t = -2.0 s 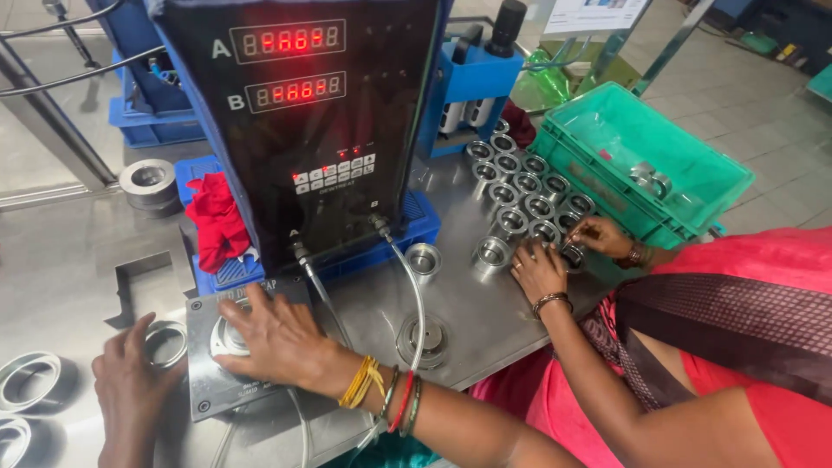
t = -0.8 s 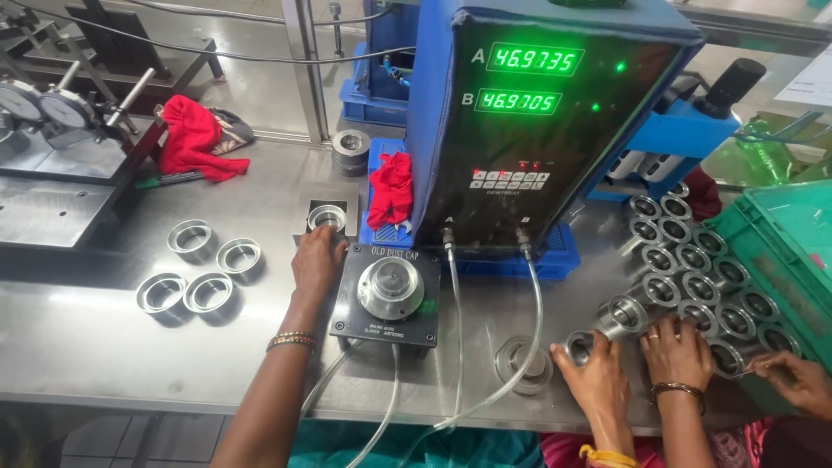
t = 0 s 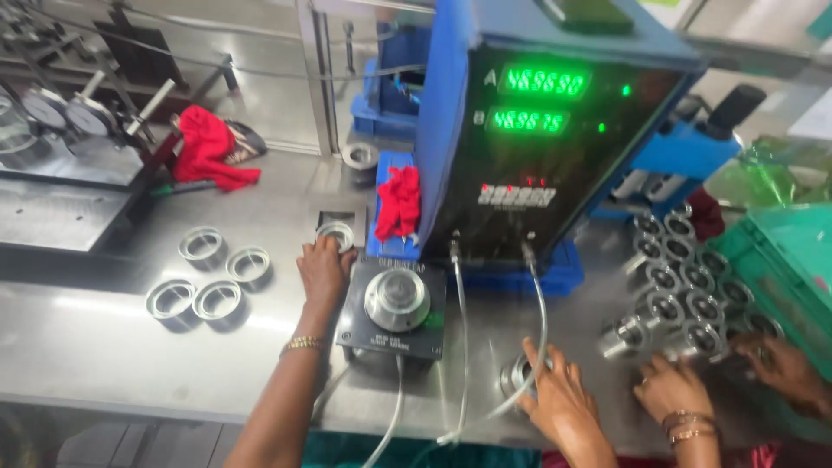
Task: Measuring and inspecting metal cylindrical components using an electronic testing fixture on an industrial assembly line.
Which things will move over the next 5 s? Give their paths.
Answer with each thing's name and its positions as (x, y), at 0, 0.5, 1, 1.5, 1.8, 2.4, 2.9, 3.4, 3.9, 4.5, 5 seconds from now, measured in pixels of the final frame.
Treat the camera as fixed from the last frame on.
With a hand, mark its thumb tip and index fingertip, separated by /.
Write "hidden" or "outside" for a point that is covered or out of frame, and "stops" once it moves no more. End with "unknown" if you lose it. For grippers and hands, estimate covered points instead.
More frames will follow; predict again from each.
shiny metal cylindrical cap: (334, 235) (282, 279) (260, 283) stops
shiny metal cylindrical cap: (398, 294) (398, 294) (417, 287) (410, 280) (400, 261) (336, 263) (341, 223) (319, 243) (295, 265) stops
shiny metal cylindrical cap: (523, 377) (534, 366) (533, 374) (567, 354) (524, 310) (398, 272) (398, 273) (403, 272) stops
shiny metal cylindrical cap: (625, 337) (625, 337) (625, 337) (625, 337) (625, 337) (625, 337) (625, 337) (625, 337) (625, 337) (625, 337) (599, 374)
left hand: (354, 254)/(338, 247) (323, 287)/(316, 263) (433, 309)/(416, 257) (426, 310)/(406, 245) (424, 298)/(406, 225) (348, 285)/(339, 252) (344, 244)/(350, 237) (330, 262)/(326, 242) (408, 270)/(403, 264) (360, 292)/(354, 273) (354, 291)/(357, 277)
right hand: (520, 399)/(532, 342) (654, 357)/(636, 340) (644, 357)/(635, 331) (541, 361)/(568, 326) (499, 328)/(530, 274) (378, 294)/(391, 250) (378, 295)/(390, 253) (378, 294)/(394, 248) (383, 301)/(399, 248) (501, 322)/(509, 294) (573, 378)/(605, 349)

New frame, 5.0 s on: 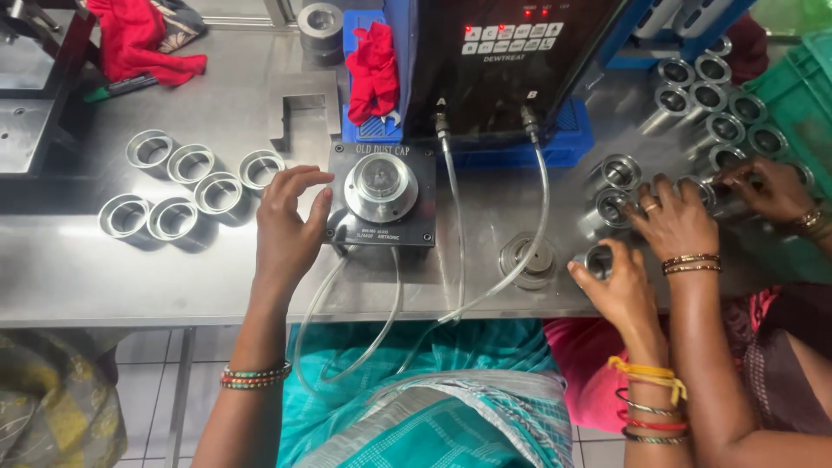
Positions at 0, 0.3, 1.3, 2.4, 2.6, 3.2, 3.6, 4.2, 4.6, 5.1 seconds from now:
shiny metal cylindrical cap: (381, 178) (381, 178) (398, 187) (304, 168) (313, 164) (301, 122) (253, 167) (189, 165) stops
shiny metal cylindrical cap: (598, 263) (543, 254) (578, 249) (359, 183) (367, 180) (370, 179) (370, 179) (370, 179) (382, 179) (384, 182)
shiny metal cylindrical cap: (611, 208) (611, 208) (611, 208) (611, 208) (611, 208) (611, 208) (554, 203) (523, 256) stops
left hand: (327, 195)/(328, 180) (324, 194)/(323, 181) (420, 221)/(391, 149) (329, 190)/(303, 157) (331, 189)/(316, 162) (298, 151)/(305, 145) (284, 187)/(262, 181) (291, 180)/(287, 164) (398, 190)/(365, 158) (405, 215)/(376, 150)
right hand: (570, 268)/(605, 237) (530, 275)/(541, 227) (546, 251)/(590, 227) (343, 202)/(362, 153) (355, 216)/(373, 154) (458, 252)/(464, 225) (562, 244)/(571, 217) (515, 274)/(528, 230) (511, 270)/(536, 219) (505, 258)/(547, 234)

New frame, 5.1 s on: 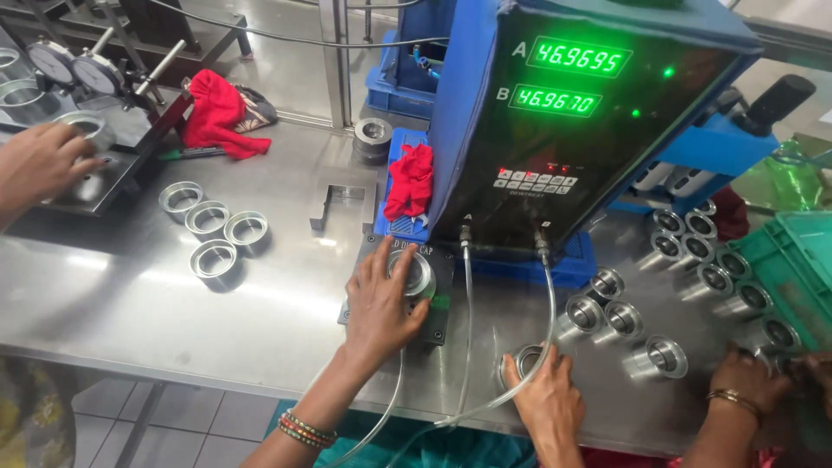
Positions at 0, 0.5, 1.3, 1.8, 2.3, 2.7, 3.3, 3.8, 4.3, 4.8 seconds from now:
shiny metal cylindrical cap: (411, 273) (402, 245) (339, 218) (314, 247) (217, 259) (217, 259) (217, 259) (217, 259) hidden hidden
shiny metal cylindrical cap: (526, 364) (503, 291) (397, 268) (397, 268) (397, 268) (397, 268) (400, 272) (402, 256) (314, 255) (342, 207)
shiny metal cylindrical cap: (660, 359) (660, 359) (660, 359) (592, 332) (583, 354) (525, 358) (519, 363) (533, 316) (376, 277) (397, 269)
left hand: (423, 305)/(409, 245) (419, 279)/(402, 208) (336, 240)/(342, 234) (332, 262)/(313, 255) (293, 270)/(294, 232) (320, 271)/(321, 245) (421, 298)/(390, 245) (424, 289)/(404, 230) (337, 271)/(309, 228) (340, 231)/(348, 222)
right hand: (508, 362)/(551, 344) (483, 301)/(511, 267) (433, 329)/(450, 289) (587, 355)/(601, 340) (559, 355)/(597, 339) (504, 365)/(545, 331) (503, 368)/(534, 336) (514, 325)/(544, 291) (366, 302)/(381, 253) (498, 368)/(503, 341)

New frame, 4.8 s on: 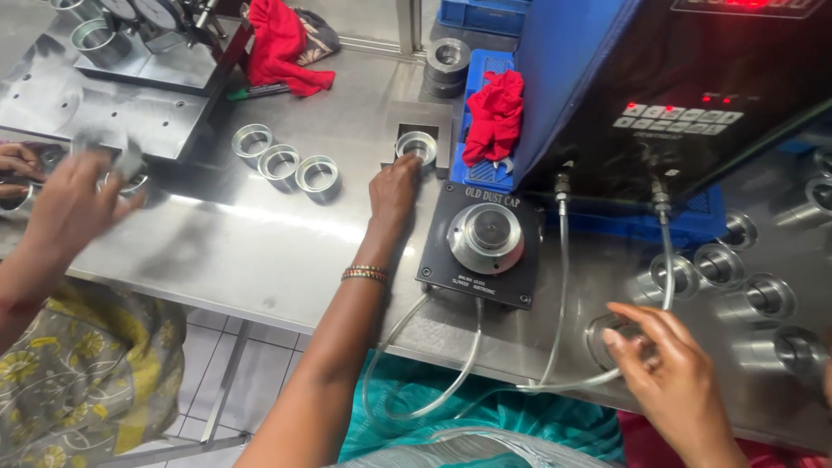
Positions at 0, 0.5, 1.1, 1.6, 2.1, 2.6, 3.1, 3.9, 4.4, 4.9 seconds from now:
shiny metal cylindrical cap: (416, 148) (382, 206) (277, 217) stops
shiny metal cylindrical cap: (489, 230) (489, 230) (489, 230) (489, 230) (488, 226) (479, 200) (394, 199) (385, 208) (323, 222) (323, 222)
shiny metal cylindrical cap: (792, 351) (792, 351) (689, 329) (636, 332) (648, 339) (571, 243) (461, 227) (482, 220) stops
shiny metal cylindrical cap: hidden hidden (749, 332) (749, 332) (749, 332) (749, 332) (749, 332) (717, 318) (659, 318) (610, 315)
left hand: (412, 175)/(420, 165) (399, 219)/(378, 212) (377, 212)/(379, 184) (459, 224)/(462, 203) (516, 252)/(479, 195) (507, 226)/(481, 152) (417, 216)/(398, 175) (397, 222)/(374, 219) (378, 227)/(389, 202) (456, 221)/(448, 199)
right hand: (605, 335)/(611, 304) (672, 304)/(697, 266) (635, 318)/(665, 288) (608, 342)/(641, 287) (617, 319)/(664, 300) (561, 240)/(580, 199) (453, 249)/(474, 189) (687, 335)/(711, 322) (637, 323)/(674, 296) (591, 328)/(633, 293)

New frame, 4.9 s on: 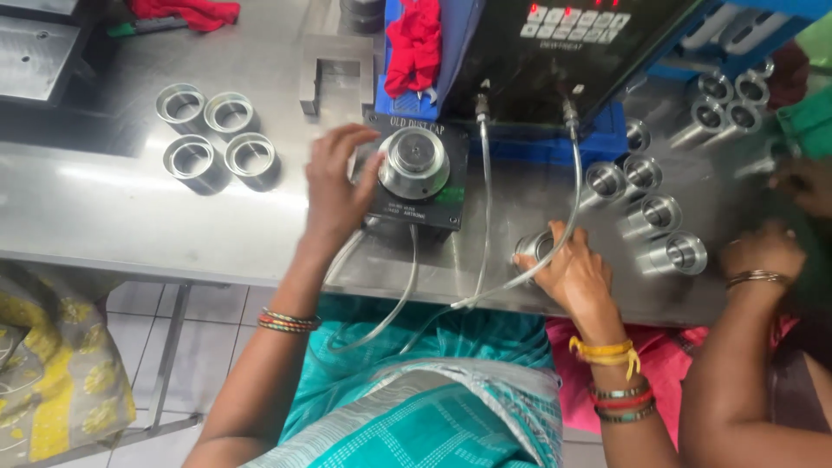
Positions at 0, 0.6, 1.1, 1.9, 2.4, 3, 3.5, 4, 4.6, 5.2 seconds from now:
shiny metal cylindrical cap: (413, 153) (418, 136) (330, 146) (330, 96) (261, 129) (235, 133) stops
shiny metal cylindrical cap: (536, 250) (550, 166) (399, 165) (404, 155) (404, 155) (404, 155) (404, 155) (414, 159) (420, 152) (335, 150)
shiny metal cylindrical cap: (680, 255) (680, 255) (680, 255) (680, 255) (616, 256) (528, 245) (536, 247) (533, 258) (557, 185) (395, 165)
left hand: (383, 160)/(374, 138) (436, 177)/(423, 92) (351, 169)/(327, 116) (332, 131)/(331, 123) (287, 146)/(253, 127) (276, 154)/(266, 133) (336, 147)/(335, 132) (406, 163)/(394, 139) (429, 190)/(421, 112) (351, 175)/(330, 120)
right hand: (519, 262)/(555, 227) (518, 185)/(556, 130) (381, 186)/(399, 127) (591, 246)/(594, 237) (586, 258)/(635, 237) (511, 263)/(535, 225) (522, 242)/(575, 237) (510, 259)/(545, 233) (529, 196)/(563, 152) (376, 189)/(399, 136)

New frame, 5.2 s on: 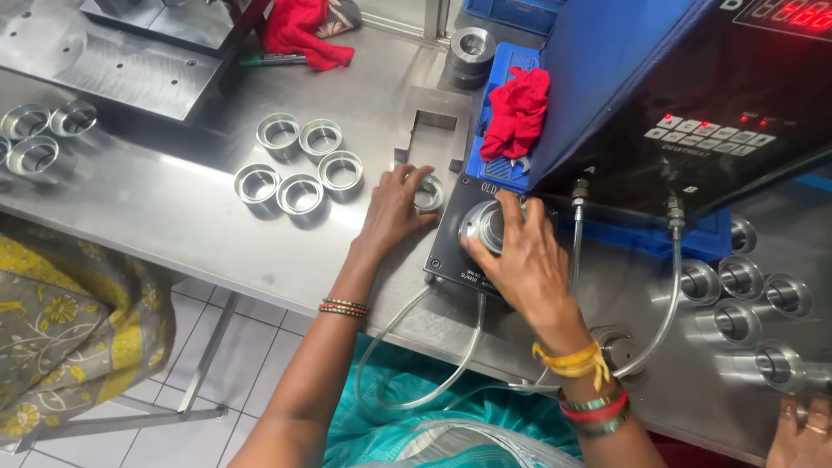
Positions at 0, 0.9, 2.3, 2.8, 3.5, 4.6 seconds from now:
shiny metal cylindrical cap: (425, 192) (397, 188) (333, 219) (333, 219) (333, 219) hidden
shiny metal cylindrical cap: (494, 225) (492, 217) (492, 217) (497, 227) (418, 169) hidden
shiny metal cylindrical cap: (770, 364) (763, 339) (596, 331) (624, 338) (504, 216) hidden
left hand: (436, 219)/(427, 165) (415, 212)/(395, 201) (451, 240)/(457, 218) (513, 261)/(497, 192) (440, 192)/(425, 136) unknown
right hand: (469, 245)/(502, 197) (747, 360)/(762, 347) (735, 351)/(736, 324) (762, 358)/(769, 345) (476, 235)/(499, 182) unknown

